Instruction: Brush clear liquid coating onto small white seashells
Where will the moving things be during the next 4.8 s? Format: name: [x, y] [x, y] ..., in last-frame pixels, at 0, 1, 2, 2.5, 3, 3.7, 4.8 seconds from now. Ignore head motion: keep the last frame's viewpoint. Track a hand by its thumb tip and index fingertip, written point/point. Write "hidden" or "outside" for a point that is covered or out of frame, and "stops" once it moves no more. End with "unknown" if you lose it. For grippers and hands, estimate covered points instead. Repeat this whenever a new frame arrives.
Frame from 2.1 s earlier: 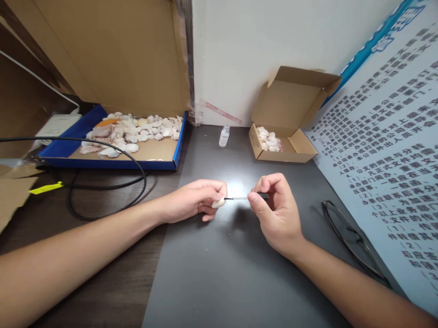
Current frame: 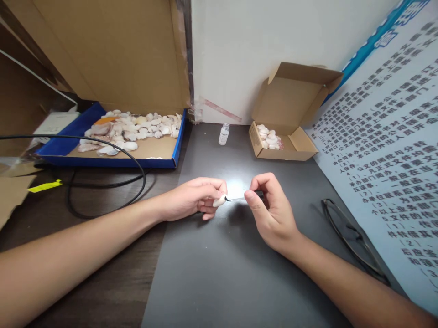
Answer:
black-capped applicator brush: [247, 197] [247, 197] [250, 196] [247, 197] [249, 194] [250, 194] [254, 192]
right hand: [243, 192]/[252, 196] [253, 188]/[255, 196] [251, 187]/[256, 193] [249, 189]/[254, 194] [247, 189]/[254, 193] [249, 188]/[255, 194] [262, 182]/[265, 192]

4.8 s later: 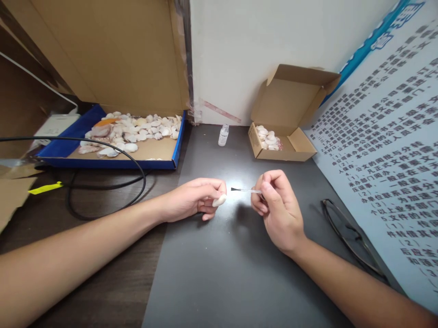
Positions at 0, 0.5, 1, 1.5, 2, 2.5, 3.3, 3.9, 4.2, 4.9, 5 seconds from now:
black-capped applicator brush: [255, 191] [247, 195] [250, 195] [249, 193] [250, 201] [248, 206] [243, 209] [245, 203] [246, 202] [243, 209] [243, 211]
right hand: [262, 181]/[265, 191] [249, 187]/[254, 192] [250, 186]/[256, 193] [250, 187]/[258, 195] [245, 200]/[260, 210] [249, 196]/[257, 210] [244, 192]/[254, 208] [246, 190]/[256, 202] [246, 196]/[259, 203] [236, 210]/[259, 213] [236, 211]/[259, 215]

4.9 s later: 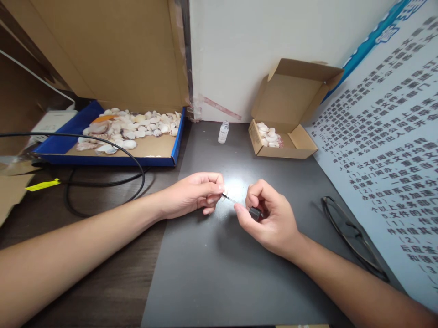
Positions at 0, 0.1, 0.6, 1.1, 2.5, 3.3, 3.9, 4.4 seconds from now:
small white seashell: [224, 194] [225, 194] [224, 194] [224, 193] [221, 192] [218, 192] stops
black-capped applicator brush: [243, 207] [243, 209] [244, 208] [243, 209] [245, 200] [249, 200] [243, 200] [246, 197]
right hand: [235, 207]/[259, 210] [236, 209]/[259, 212] [237, 208]/[261, 212] [237, 209]/[261, 214] [243, 198]/[263, 204] [246, 197]/[264, 203] [238, 199]/[257, 202] [241, 196]/[260, 200]

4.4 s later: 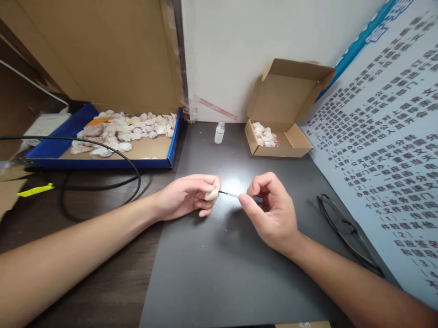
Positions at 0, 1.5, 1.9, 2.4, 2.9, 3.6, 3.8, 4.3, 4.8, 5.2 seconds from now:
black-capped applicator brush: [242, 198] [242, 194] [241, 193] [244, 192] [246, 191] [242, 192] [244, 188] stops
right hand: [236, 197]/[255, 200] [237, 194]/[254, 195] [237, 194]/[251, 191] [240, 189]/[247, 191] [245, 188]/[246, 188] [246, 188]/[242, 183] [249, 185]/[248, 178] [247, 185]/[245, 175] [249, 186]/[248, 177] [247, 189]/[247, 181]

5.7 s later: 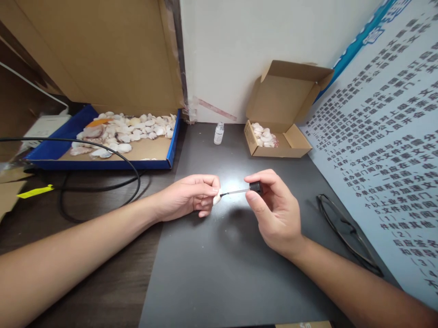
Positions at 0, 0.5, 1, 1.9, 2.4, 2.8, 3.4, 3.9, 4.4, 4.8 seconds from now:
small white seashell: [216, 198] [218, 196] [219, 193] [215, 183] [215, 184] [214, 184] [212, 186] stops
black-capped applicator brush: [242, 190] [238, 198] [240, 198] [237, 193] [229, 203] [231, 201] [235, 198] [234, 175] [236, 181] [243, 174]
left hand: [222, 192]/[209, 197] [223, 191]/[209, 197] [223, 189]/[208, 195] [217, 180]/[210, 186] [217, 179]/[205, 188] [217, 180]/[203, 187] [215, 182]/[207, 188] [209, 181]/[202, 185] [210, 184]/[205, 187] [211, 184]/[205, 188]
right hand: [245, 193]/[245, 185] [237, 202]/[236, 193] [236, 206]/[238, 196] [236, 205]/[232, 190] [231, 213]/[223, 204] [234, 210]/[227, 201] [237, 206]/[233, 199] [236, 165]/[239, 166] [238, 174]/[243, 177] [245, 170]/[250, 172]

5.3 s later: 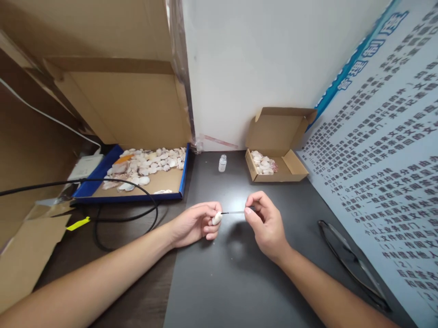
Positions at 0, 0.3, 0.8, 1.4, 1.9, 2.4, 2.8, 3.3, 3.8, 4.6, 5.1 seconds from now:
black-capped applicator brush: [242, 212] [239, 213] [242, 213] [244, 213] [241, 216] [244, 215] [241, 217] [245, 217] [239, 224] [241, 224] [243, 225]
right hand: [245, 208]/[249, 210] [240, 210]/[243, 212] [244, 210]/[248, 211] [246, 209]/[249, 211] [242, 212]/[245, 214] [244, 211]/[247, 213] [243, 215]/[247, 216] [244, 213]/[248, 215] [239, 221]/[244, 222] [239, 224]/[246, 225] [241, 226]/[248, 228]

